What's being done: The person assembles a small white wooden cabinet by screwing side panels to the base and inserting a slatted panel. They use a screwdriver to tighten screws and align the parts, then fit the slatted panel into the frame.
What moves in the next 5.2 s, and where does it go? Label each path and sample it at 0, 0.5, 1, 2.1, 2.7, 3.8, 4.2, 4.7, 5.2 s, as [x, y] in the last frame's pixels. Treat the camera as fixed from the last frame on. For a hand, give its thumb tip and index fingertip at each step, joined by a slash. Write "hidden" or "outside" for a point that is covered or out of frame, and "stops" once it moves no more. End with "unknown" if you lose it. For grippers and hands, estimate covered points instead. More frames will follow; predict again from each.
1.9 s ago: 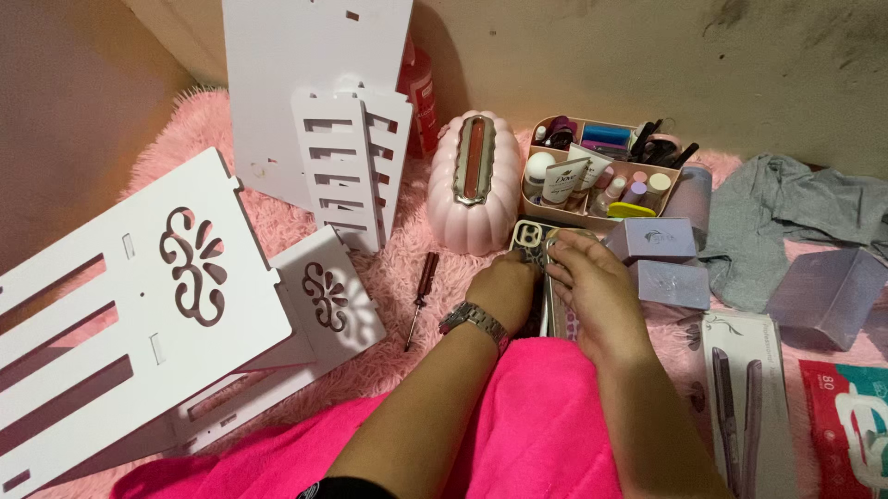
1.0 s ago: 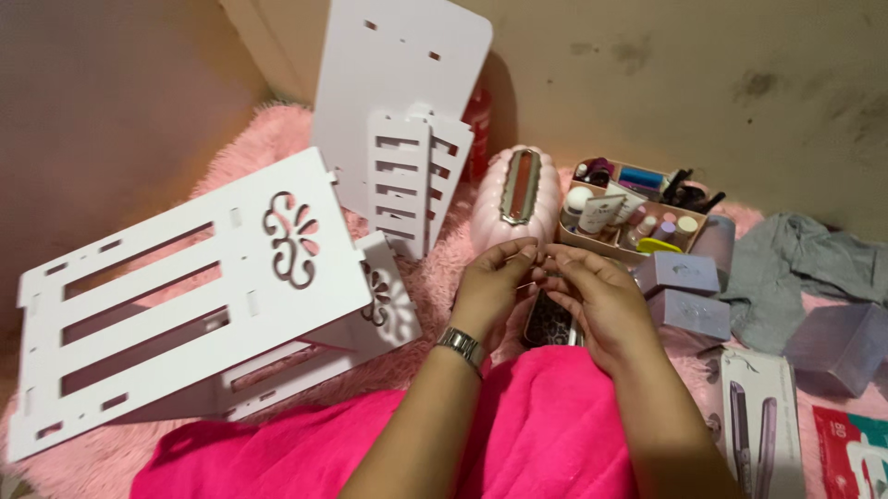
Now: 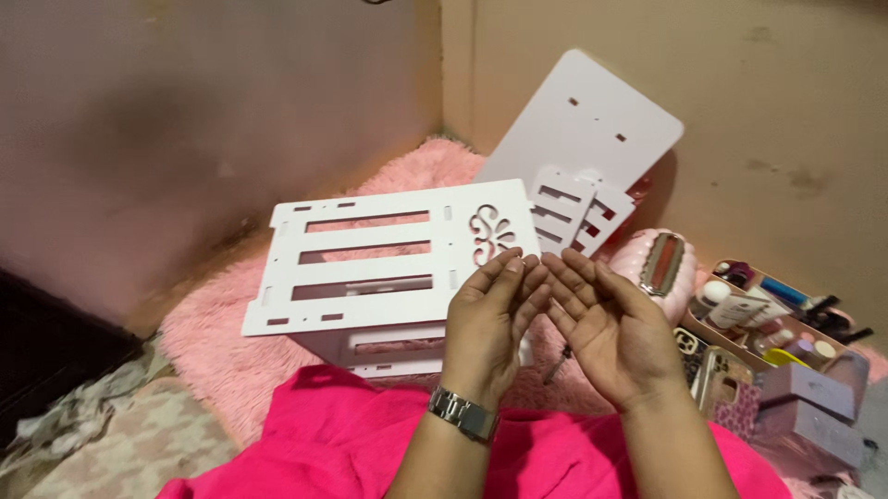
red-handled screwdriver: [563, 356] hidden hidden [570, 323] [593, 314] [585, 213] [535, 187] [513, 183] [506, 183]
left hand: [512, 263]/[522, 252] [548, 284]/[560, 276] [588, 319]/[600, 311] [547, 332]/[549, 327] [572, 325]/[574, 322] [475, 239]/[479, 228] [448, 242]/[448, 232] [453, 247]/[452, 237] [450, 242]/[450, 239]
right hand: [604, 266]/[568, 254] [626, 269]/[590, 258] [633, 284]/[605, 279] [561, 332]/[589, 317] [586, 314]/[601, 301] [605, 187]/[605, 184] [556, 167]/[569, 155] [530, 170]/[548, 155] [523, 167]/[539, 153]

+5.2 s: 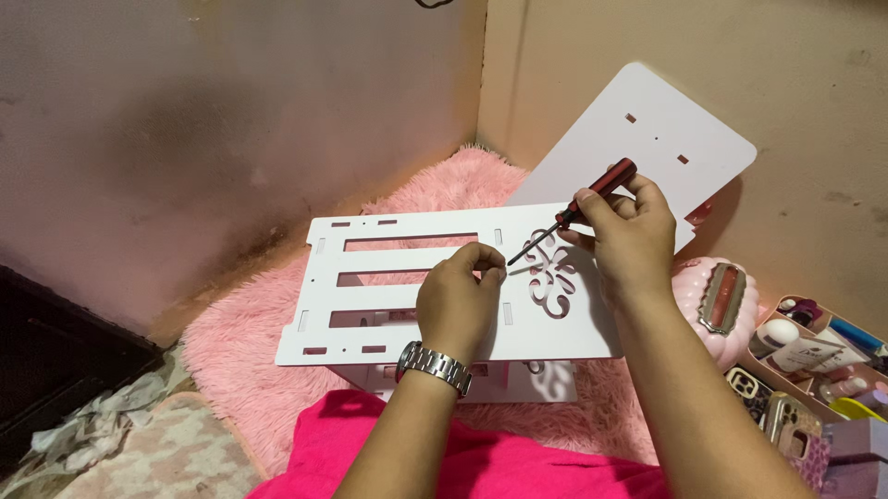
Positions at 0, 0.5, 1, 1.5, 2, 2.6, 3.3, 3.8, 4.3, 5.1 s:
red-handled screwdriver: [574, 211] [568, 212] [567, 208] [559, 203] [553, 203] [549, 201] [543, 204] stops
left hand: [501, 270]/[500, 266] [498, 271]/[498, 264] [502, 273]/[497, 258] [500, 274]/[496, 254] [492, 285]/[484, 261] [493, 286]/[488, 275] [493, 290]/[490, 277] [498, 286]/[495, 276] [500, 281]/[499, 272] [502, 276]/[499, 275]
right hand: [587, 191]/[604, 176] [579, 195]/[596, 176] [574, 191]/[596, 168] [561, 192]/[583, 155] [554, 194]/[575, 155] [544, 195]/[569, 152] [538, 195]/[560, 154] [534, 197]/[557, 157] stops

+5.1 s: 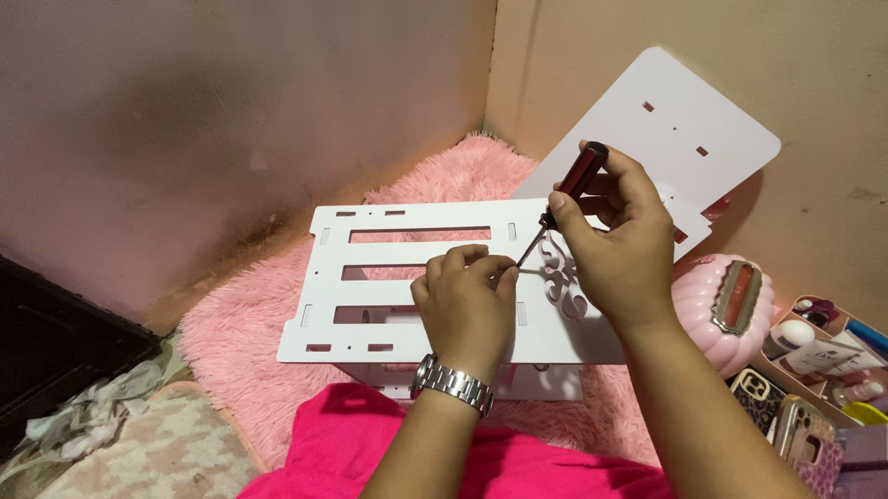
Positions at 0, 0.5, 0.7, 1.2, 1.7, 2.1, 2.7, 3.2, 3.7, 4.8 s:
red-handled screwdriver: [561, 202] [559, 204] [555, 204] [543, 210] [540, 215] stops
left hand: [515, 273]/[512, 271] [510, 277]/[509, 271] [512, 279]/[503, 265] [515, 294]/[498, 263] [517, 299]/[499, 265] stops
right hand: [556, 196]/[581, 149] [557, 200]/[579, 152] [552, 203]/[574, 150] [539, 213]/[556, 160] [533, 218]/[550, 162] [537, 227]/[538, 154] [543, 205]/[534, 150] [539, 207]/[556, 164] [545, 219]/[558, 168] [538, 223]/[554, 166]

